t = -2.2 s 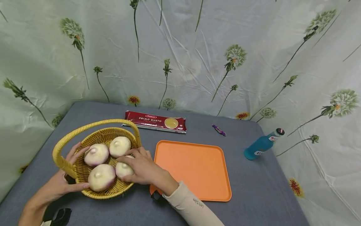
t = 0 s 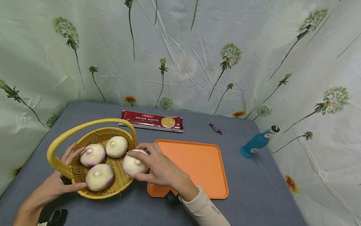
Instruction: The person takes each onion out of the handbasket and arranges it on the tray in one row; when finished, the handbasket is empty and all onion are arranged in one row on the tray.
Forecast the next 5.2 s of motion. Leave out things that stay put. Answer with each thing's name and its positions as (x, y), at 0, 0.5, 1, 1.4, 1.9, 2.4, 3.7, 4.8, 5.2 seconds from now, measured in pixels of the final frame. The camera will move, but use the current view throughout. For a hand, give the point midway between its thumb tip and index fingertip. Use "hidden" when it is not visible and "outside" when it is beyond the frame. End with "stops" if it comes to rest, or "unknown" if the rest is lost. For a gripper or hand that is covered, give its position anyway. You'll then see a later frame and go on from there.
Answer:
peeled white-purple onion: (136, 163) (147, 160) (157, 159) (166, 159) (183, 159) (196, 160) (213, 164) (216, 166) (217, 166)
right hand: (127, 166) (139, 163) (149, 162) (158, 162) (175, 163) (190, 162) (208, 165) (211, 166) (212, 166)

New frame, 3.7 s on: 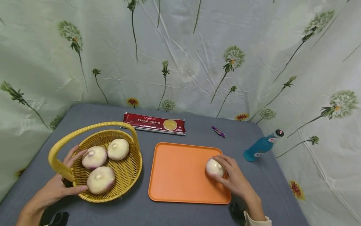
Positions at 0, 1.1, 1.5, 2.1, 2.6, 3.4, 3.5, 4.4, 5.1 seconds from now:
right hand: (210, 168) (213, 170) (214, 170) (214, 170) (214, 170) (207, 166) (204, 166) (176, 174) (150, 181)

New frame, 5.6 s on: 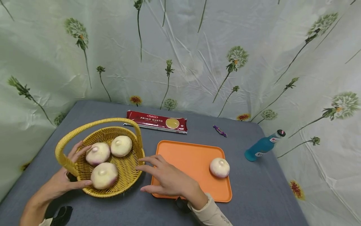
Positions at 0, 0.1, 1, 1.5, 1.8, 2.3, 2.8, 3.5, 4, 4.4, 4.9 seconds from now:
peeled white-purple onion: (104, 176) (104, 176) (104, 176) (104, 176) (104, 177) (105, 179) (106, 179) (106, 178) (106, 175) (113, 172) (122, 173)
right hand: (135, 181) (130, 183) (98, 178) (96, 174) (96, 175) (97, 176) (97, 178) (96, 179) (97, 176) (104, 174) (113, 175)

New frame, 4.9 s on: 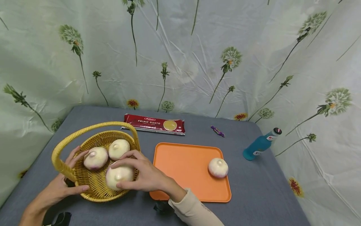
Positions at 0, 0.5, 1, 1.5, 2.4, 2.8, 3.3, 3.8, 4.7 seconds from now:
peeled white-purple onion: (120, 176) (132, 175) (147, 171) (167, 166) (185, 159) (192, 158) (195, 159) (197, 160) (196, 164)
right hand: (111, 178) (123, 178) (140, 173) (161, 167) (179, 160) (185, 159) (189, 161) (191, 162) (190, 166)

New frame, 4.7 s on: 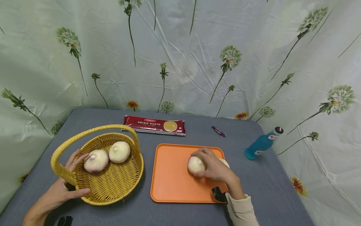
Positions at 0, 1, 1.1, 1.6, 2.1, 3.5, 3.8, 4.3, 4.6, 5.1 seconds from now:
right hand: (191, 167) (193, 168) (193, 169) (194, 169) (195, 168) (191, 163) (180, 162) (159, 163) (143, 167) (115, 171)

